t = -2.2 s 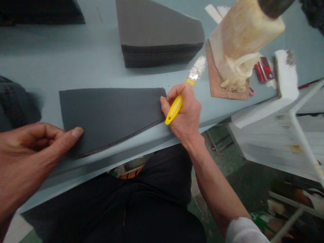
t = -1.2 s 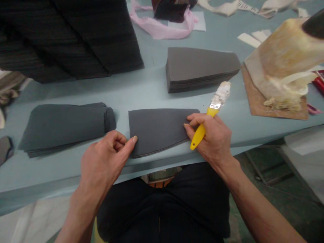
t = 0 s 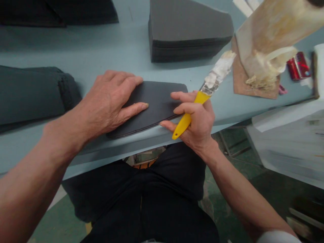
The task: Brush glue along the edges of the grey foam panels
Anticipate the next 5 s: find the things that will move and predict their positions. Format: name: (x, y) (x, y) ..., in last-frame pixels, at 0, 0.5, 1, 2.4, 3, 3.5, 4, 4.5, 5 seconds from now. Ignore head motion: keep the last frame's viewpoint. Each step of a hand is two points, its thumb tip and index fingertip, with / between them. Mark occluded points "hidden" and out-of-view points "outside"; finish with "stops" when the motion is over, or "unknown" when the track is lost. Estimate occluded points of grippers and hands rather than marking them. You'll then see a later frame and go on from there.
yellow-handled glue brush: (204, 95) (186, 95) (175, 97) (184, 105) (212, 103) (212, 105) (212, 103) (211, 104) (269, 94)
left hand: (146, 103)/(141, 83) (146, 105)/(143, 85) (145, 104)/(144, 85) (142, 105)/(142, 86) (137, 103)/(136, 83) (143, 100)/(140, 77) (164, 95)/(158, 83) (156, 97)/(158, 82) (141, 104)/(151, 87)
right hand: (160, 121)/(173, 111) (149, 127)/(159, 113) (141, 132)/(149, 117) (147, 125)/(159, 115) (186, 108)/(193, 106) (173, 119)/(191, 107) (174, 117)/(191, 106) (175, 117)/(190, 107) (244, 96)/(235, 92)

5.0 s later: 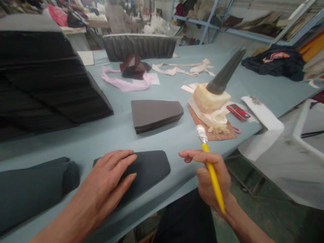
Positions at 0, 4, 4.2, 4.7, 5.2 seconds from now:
yellow-handled glue brush: (209, 164) (160, 98) (169, 94) (187, 90) (202, 80)
left hand: (132, 177)/(138, 160) (141, 111)/(151, 114) (141, 111)/(149, 115) (143, 110)/(147, 114) (146, 108)/(147, 114)
right hand: (195, 168)/(192, 162) (142, 104)/(162, 112) (149, 102)/(170, 108) (170, 95)/(187, 101) (189, 84)/(202, 92)

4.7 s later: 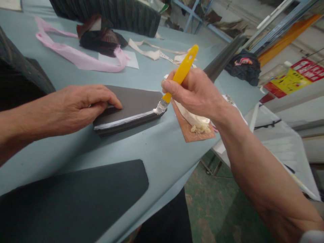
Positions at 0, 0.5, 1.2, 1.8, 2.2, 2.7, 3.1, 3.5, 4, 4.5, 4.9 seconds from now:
yellow-handled glue brush: (176, 81) (195, 69) (114, 37) (89, 42) (86, 37) (82, 40) (109, 50) (132, 56) (108, 43) (141, 53) (148, 57)
left hand: (109, 104)/(117, 110) (112, 102)/(117, 110) (117, 111)/(124, 116) (113, 114)/(123, 119) (114, 114)/(123, 119) (111, 111)/(121, 118) (113, 112)/(123, 120) (111, 108)/(123, 116) (113, 107)/(123, 114) (115, 108)/(124, 114) (116, 108)/(123, 113)
right hand: (151, 85)/(174, 97) (177, 72)/(192, 86) (87, 14)/(125, 68) (47, 25)/(96, 65) (43, 21)/(92, 61) (40, 24)/(90, 61) (78, 44)/(112, 67) (110, 51)/(133, 71) (77, 33)/(109, 59) (121, 50)/(144, 66) (131, 52)/(151, 71)

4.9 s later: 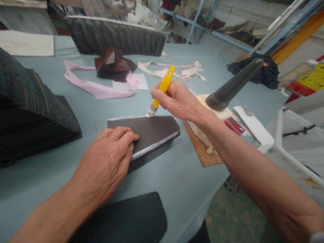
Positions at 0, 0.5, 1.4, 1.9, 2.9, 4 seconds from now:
yellow-handled glue brush: (161, 92) (164, 93) (186, 90) (187, 93) (242, 132) (289, 199)
grey tapered foam panel: (144, 134) (144, 134) (144, 134) (144, 134) (144, 134) (150, 126)
left hand: (133, 143)/(139, 143) (134, 144)/(138, 143) (134, 144)/(137, 142) (134, 145)/(137, 142) (139, 158)/(137, 141) (132, 144)/(130, 137)
right hand: (146, 90)/(164, 102) (147, 90)/(164, 103) (172, 88)/(182, 100) (176, 90)/(183, 103) (229, 121)/(220, 133) (278, 191)/(264, 190)

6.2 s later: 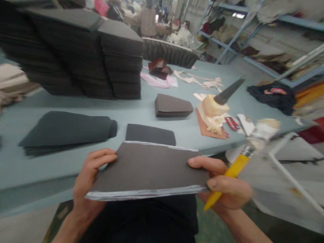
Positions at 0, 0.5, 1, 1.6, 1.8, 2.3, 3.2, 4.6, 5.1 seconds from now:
yellow-handled glue brush: hidden (216, 158) (193, 156) (187, 132) (186, 132) (184, 133) (183, 132) (185, 129) (184, 129)
grey tapered foam panel: (152, 170) (138, 170) (143, 163) (152, 134) (153, 134) (152, 136) (152, 137) (151, 136) (146, 138)

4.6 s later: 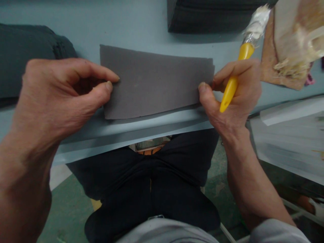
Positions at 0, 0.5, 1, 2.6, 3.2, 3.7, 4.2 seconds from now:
yellow-handled glue brush: (244, 59) (241, 59) (245, 57) (230, 63) (228, 65) (231, 65) (225, 67)
grey tapered foam panel: (155, 82) (147, 85) (158, 84) (153, 82) (155, 84) (150, 86) (149, 88)
right hand: (195, 86)/(211, 84) (201, 85)/(210, 82) (199, 85)/(207, 83) (200, 88)/(204, 76) (201, 89)/(203, 81) (204, 88)/(202, 87) (201, 88)/(198, 92)

